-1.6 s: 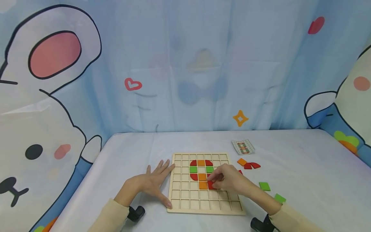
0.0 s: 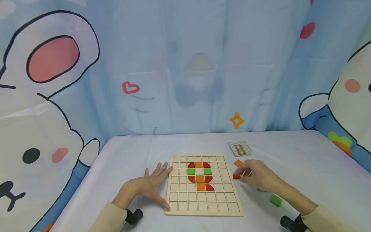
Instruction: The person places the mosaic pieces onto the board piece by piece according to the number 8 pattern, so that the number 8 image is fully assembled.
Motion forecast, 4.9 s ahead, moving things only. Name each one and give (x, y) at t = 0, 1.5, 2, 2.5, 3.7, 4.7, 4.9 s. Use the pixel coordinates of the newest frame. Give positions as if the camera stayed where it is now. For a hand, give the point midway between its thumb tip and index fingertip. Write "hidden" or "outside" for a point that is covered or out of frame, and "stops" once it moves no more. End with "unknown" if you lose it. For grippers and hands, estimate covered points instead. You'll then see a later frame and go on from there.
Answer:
red quarter-circle tile: (237, 177) (236, 173) (237, 174) (232, 170) (192, 187) stops
right hand: (246, 176) (245, 174) (246, 174) (237, 172) (200, 184) stops

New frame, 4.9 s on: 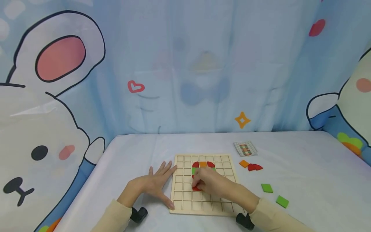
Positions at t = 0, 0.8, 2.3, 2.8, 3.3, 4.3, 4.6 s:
green square tile: (267, 188) (267, 188) (266, 189) (267, 188) (261, 187) (216, 196) (216, 196)
right hand: (204, 186) (255, 191) (271, 186) (273, 186) (266, 186) (222, 193) (221, 193)

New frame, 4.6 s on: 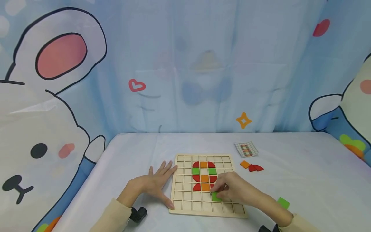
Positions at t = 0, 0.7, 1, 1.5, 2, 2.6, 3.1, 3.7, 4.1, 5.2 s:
green square tile: (283, 203) (283, 203) (283, 203) (283, 203) (283, 203) (283, 202) (281, 201) (225, 188) (200, 193) (197, 196)
right hand: (222, 194) (222, 194) (221, 194) (230, 192) (276, 196) (286, 200) (282, 198) (230, 185) (206, 190) (203, 192)

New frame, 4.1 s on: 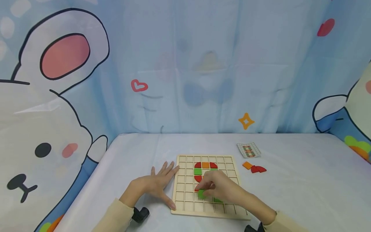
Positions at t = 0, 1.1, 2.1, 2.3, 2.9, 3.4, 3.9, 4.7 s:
right hand: (208, 191) (205, 193) (207, 193) (210, 192) (260, 173) (267, 166) (267, 168) (270, 170)

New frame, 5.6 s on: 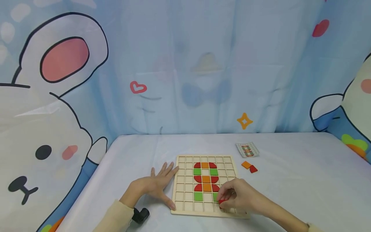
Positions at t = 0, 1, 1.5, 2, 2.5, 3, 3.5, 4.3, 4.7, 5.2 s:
red quarter-circle tile: (223, 201) (218, 208) stops
orange square tile: (246, 165) (246, 165) (246, 165) (246, 165) (246, 165) (246, 166) (246, 169) (215, 188) (209, 206) (209, 207)
right hand: (228, 201) (224, 204) (225, 206) (239, 184) (253, 165) (253, 164) (254, 167) (221, 186) (216, 201) (214, 204)

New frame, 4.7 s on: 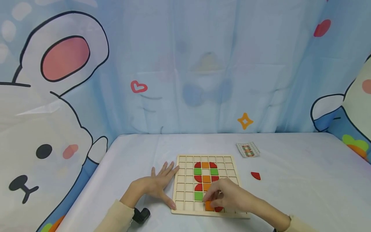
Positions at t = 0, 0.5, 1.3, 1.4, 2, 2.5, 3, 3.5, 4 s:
right hand: (216, 201) (215, 204) (214, 205) (214, 205) (214, 205) (231, 189) (262, 172) (263, 173) (253, 176)

